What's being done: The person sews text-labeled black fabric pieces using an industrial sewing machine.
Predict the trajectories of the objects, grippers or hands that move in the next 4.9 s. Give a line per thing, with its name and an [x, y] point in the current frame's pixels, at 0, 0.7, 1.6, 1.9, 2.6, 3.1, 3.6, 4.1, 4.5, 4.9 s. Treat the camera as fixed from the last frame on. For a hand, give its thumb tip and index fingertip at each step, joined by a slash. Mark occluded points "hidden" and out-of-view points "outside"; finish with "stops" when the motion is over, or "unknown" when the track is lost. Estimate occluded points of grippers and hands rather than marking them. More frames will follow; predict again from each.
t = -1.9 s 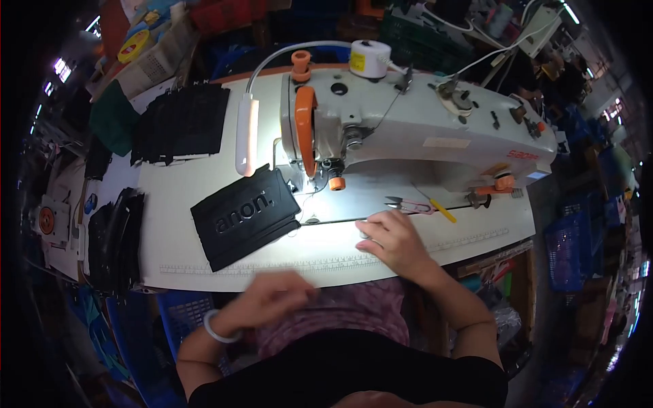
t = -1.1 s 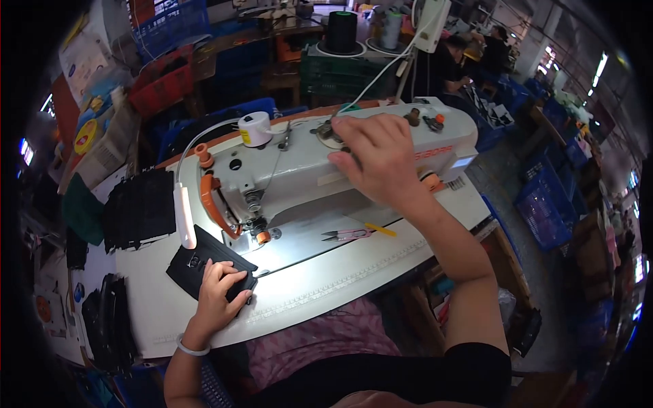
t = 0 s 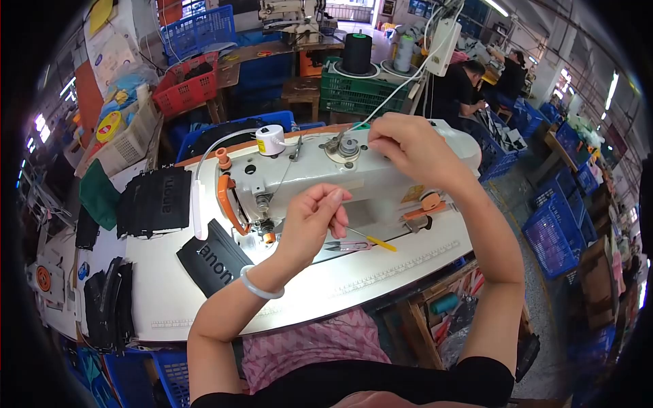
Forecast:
left hand: [340, 201]/[350, 195] [335, 188]/[349, 191] [308, 283]/[316, 264] [215, 302]/[214, 291] [206, 306]/[204, 295] [206, 308]/[205, 298] [209, 305]/[209, 296] [211, 306]/[211, 297] [211, 306]/[210, 296] [227, 304]/[216, 285]
right hand: [376, 148]/[377, 145] [349, 131]/[350, 126] [343, 131]/[348, 132] [363, 133]/[363, 134] [359, 135]/[359, 136] [355, 151]/[358, 147] [352, 134]/[354, 133] [363, 148]/[364, 148] [347, 134]/[354, 136] [345, 140]/[346, 132]

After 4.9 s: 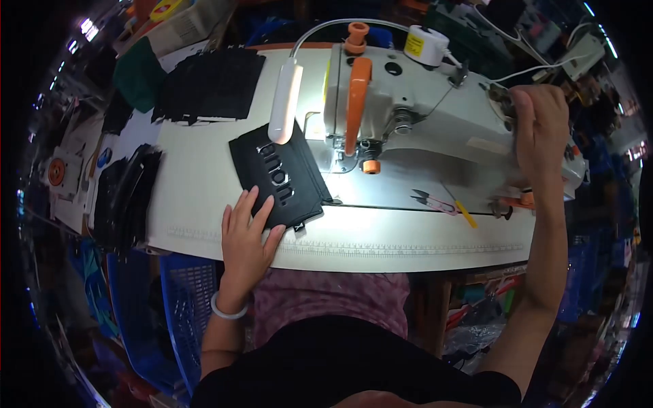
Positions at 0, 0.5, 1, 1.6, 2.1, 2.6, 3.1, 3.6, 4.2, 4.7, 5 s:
black fabric piece with anon logo: [278, 175] [276, 167] [278, 168] [279, 166] [278, 165] [278, 167] [290, 173] stops
pink thread snips: [435, 203] [424, 200] [422, 193] [347, 214] [324, 211] [339, 231] [324, 236] [358, 220] [323, 218] [331, 220] [365, 206]
left hand: [274, 228]/[267, 203] [305, 216]/[302, 201] [300, 208]/[294, 207] [303, 216]/[296, 209] [305, 211]/[296, 208] [294, 215]/[285, 211] [293, 236]/[293, 227] [307, 231]/[309, 222] [307, 226]/[305, 220] [299, 222]/[299, 216] [259, 188]/[262, 169]
right hand: [510, 97]/[512, 88] [423, 211]/[424, 197] [422, 197]/[423, 189] [344, 216]/[352, 207] [326, 219]/[333, 210] [339, 233]/[336, 224] [338, 233]/[326, 226] [361, 231]/[369, 217] [330, 231]/[340, 225] [337, 238]/[344, 228] [377, 204]/[378, 179]

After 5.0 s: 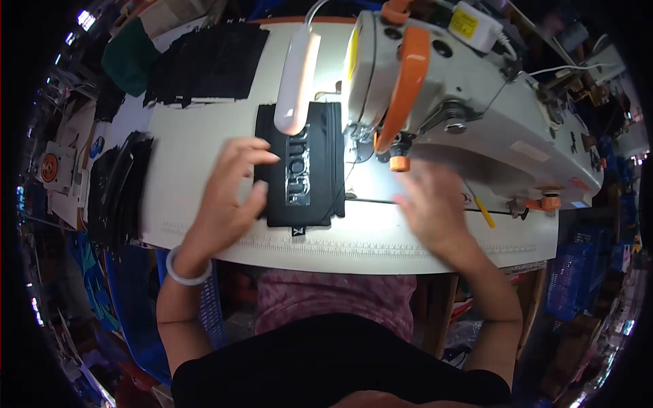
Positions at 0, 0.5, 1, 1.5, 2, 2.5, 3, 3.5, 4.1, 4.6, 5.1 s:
black fabric piece with anon logo: [300, 165] [305, 141] [281, 139] [281, 139] [281, 139] [281, 139] [281, 139] [281, 139] [276, 130] [319, 123] [324, 106]
pink thread snips: [391, 213] [461, 187] stops
left hand: [261, 182]/[265, 160] [321, 210]/[330, 174] [354, 199]/[358, 188] [366, 219]/[363, 215] [368, 216]/[367, 213] [367, 229]/[366, 223] [382, 263]/[383, 255] [379, 267]/[397, 258] [327, 177]/[335, 148] [329, 183]/[337, 161] [337, 164]/[340, 150]
right hand: [396, 200]/[399, 172] [381, 161]/[394, 144] [368, 220]/[376, 216] [604, 146]/[592, 143] [610, 169]/[593, 163] [600, 179]/[586, 174] [455, 196]/[451, 191] [362, 153]/[373, 150] [398, 145]/[402, 144] [411, 125]/[418, 116] [391, 151]/[384, 133]

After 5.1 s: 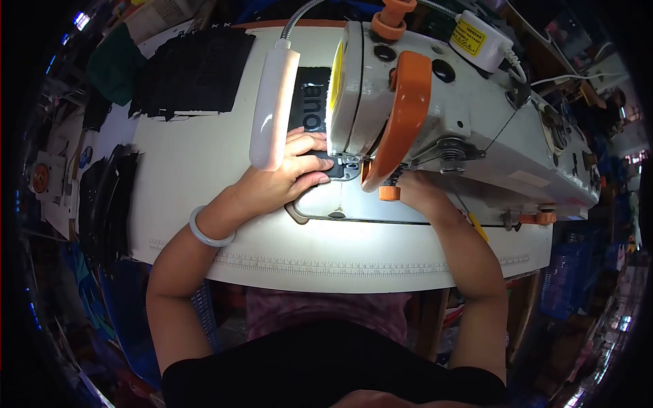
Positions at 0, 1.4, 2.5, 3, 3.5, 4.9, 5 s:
black fabric piece with anon logo: [310, 120] [312, 111] [279, 190] [276, 184] [276, 179] [326, 231] [327, 231]
left hand: [324, 183]/[327, 168] [323, 165]/[324, 162] [341, 210]/[348, 188] [317, 214]/[329, 200] [316, 210]/[332, 201] [325, 194]/[333, 179] [329, 194]/[337, 178]
right hand: [381, 167]/[374, 147] [374, 176]/[376, 155] [373, 152]/[368, 135] [372, 186]/[378, 170] [364, 211]/[350, 205] [366, 188]/[370, 180] [368, 190]/[371, 181]

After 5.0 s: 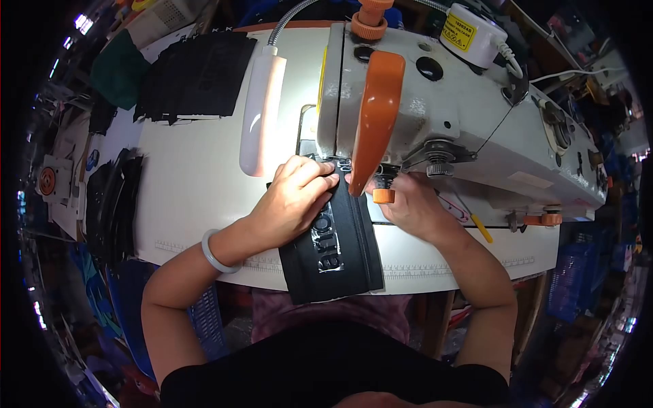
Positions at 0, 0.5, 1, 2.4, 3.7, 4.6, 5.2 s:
black fabric piece with anon logo: [328, 233] [323, 227] [323, 227] [323, 227] [348, 231] [314, 218] [315, 217]
pink thread snips: [455, 209] [447, 206] [439, 203] [292, 170] [289, 208] [365, 217] [367, 228]
left hand: [328, 196]/[336, 180] [293, 150]/[291, 139] [290, 134]/[280, 137] [223, 126]/[231, 123] [242, 201]/[225, 215] [311, 219]/[320, 187] [330, 229]/[334, 193]
right hand: [368, 192]/[371, 183] [392, 170]/[396, 164] [444, 216]/[446, 202] [286, 176]/[299, 166] [290, 220]/[304, 205] [369, 204]/[355, 189] [373, 213]/[352, 204]

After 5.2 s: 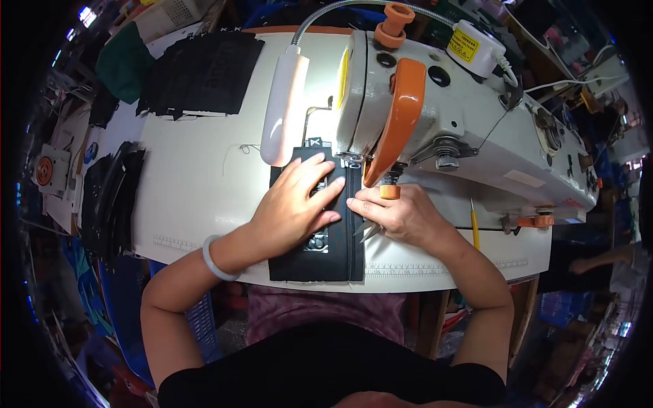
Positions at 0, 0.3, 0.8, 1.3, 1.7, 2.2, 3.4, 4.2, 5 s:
black fabric piece with anon logo: [316, 216] [317, 205] [317, 156] [318, 118] [284, 165] [285, 172] [329, 84] [322, 96] [322, 96]
pink thread snips: [368, 227] [368, 222] [372, 232] [368, 203] [371, 204] [364, 212] hidden hidden hidden
black fabric piece: hidden hidden hidden hidden hidden hidden hidden [75, 163] [319, 295]
left hand: [333, 227]/[338, 192] [331, 250]/[336, 209] [331, 208]/[333, 162] [332, 158]/[338, 116] [311, 174]/[306, 136] [330, 190]/[331, 161] [333, 125]/[341, 97] [77, 185]/[72, 182] [297, 279]/[297, 243]
right hand: [374, 212]/[354, 203] [374, 207]/[357, 197] [371, 217]/[358, 209] [376, 199]/[351, 170] [375, 201]/[359, 182] [379, 202]/[347, 188] [576, 221]/[574, 216] [462, 244]/[455, 243] [357, 270]/[356, 249]

